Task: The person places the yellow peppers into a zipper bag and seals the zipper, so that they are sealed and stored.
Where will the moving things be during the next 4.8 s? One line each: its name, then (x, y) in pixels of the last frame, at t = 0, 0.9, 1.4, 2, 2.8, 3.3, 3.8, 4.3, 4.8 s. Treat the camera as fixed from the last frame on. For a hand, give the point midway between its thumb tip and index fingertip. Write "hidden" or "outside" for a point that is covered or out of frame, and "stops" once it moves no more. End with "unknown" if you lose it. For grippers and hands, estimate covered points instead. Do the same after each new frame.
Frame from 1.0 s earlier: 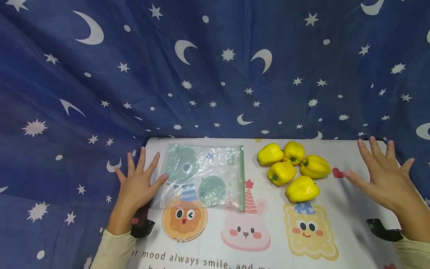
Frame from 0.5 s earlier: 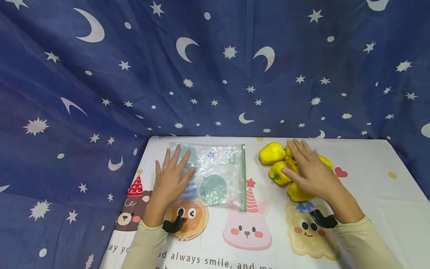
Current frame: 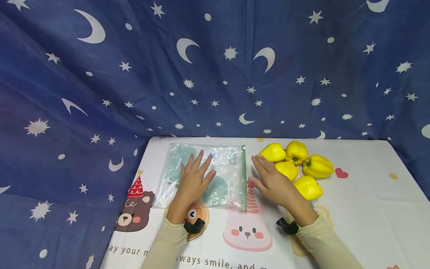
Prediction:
right hand: (250, 169) (246, 176) (244, 180) (243, 182) unknown

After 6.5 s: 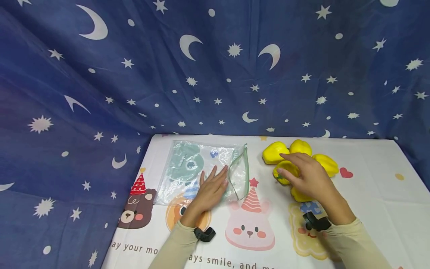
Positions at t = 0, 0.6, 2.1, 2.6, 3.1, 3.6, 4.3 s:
yellow bell pepper: (326, 165) (326, 165) (322, 166) (323, 167) (325, 166) (328, 162) (318, 156)
right hand: (279, 164) (313, 156) (324, 163) (324, 164) (326, 163) (330, 158) (319, 153)

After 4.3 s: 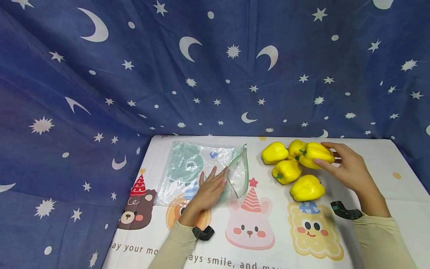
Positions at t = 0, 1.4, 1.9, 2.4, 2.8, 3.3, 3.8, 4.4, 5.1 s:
yellow bell pepper: (316, 155) (265, 156) (253, 162) (250, 165) (250, 166) (250, 167) (249, 167) (247, 167) (239, 165)
right hand: (317, 152) (263, 152) (251, 159) (248, 163) stops

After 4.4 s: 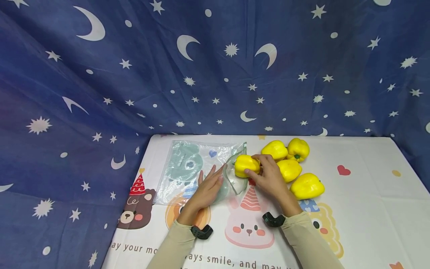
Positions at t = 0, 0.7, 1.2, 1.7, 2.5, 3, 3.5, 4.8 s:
yellow bell pepper: (247, 166) (238, 164) (236, 163) (238, 165) (237, 166) (235, 164) (233, 164) (230, 162)

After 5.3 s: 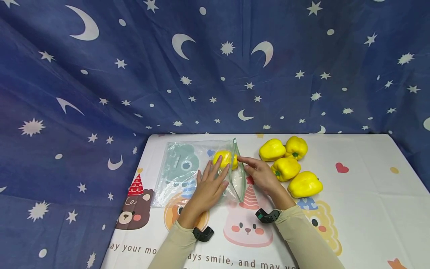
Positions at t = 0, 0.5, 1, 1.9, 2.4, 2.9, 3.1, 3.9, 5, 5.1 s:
yellow bell pepper: (286, 168) (286, 168) (286, 168) (286, 168) (286, 168) (283, 169) (283, 170) (278, 171) (258, 163) (256, 164)
right hand: (240, 162) (242, 162) (249, 161) (283, 155) (284, 163) (284, 166) (284, 166) (276, 167) (261, 159) (259, 159)

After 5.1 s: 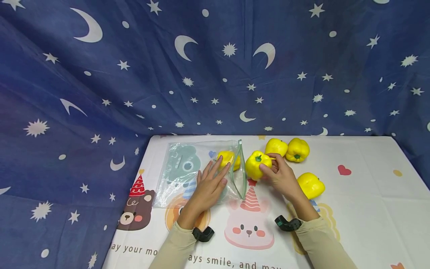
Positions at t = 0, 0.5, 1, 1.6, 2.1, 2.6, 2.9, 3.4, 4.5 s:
yellow bell pepper: (258, 165) (255, 170) (250, 174) (246, 177) (244, 177) (238, 178) (236, 178) stops
right hand: (261, 160) (256, 160) (254, 166) (254, 172) (255, 174) (249, 176) (244, 177) (244, 176) (297, 170)

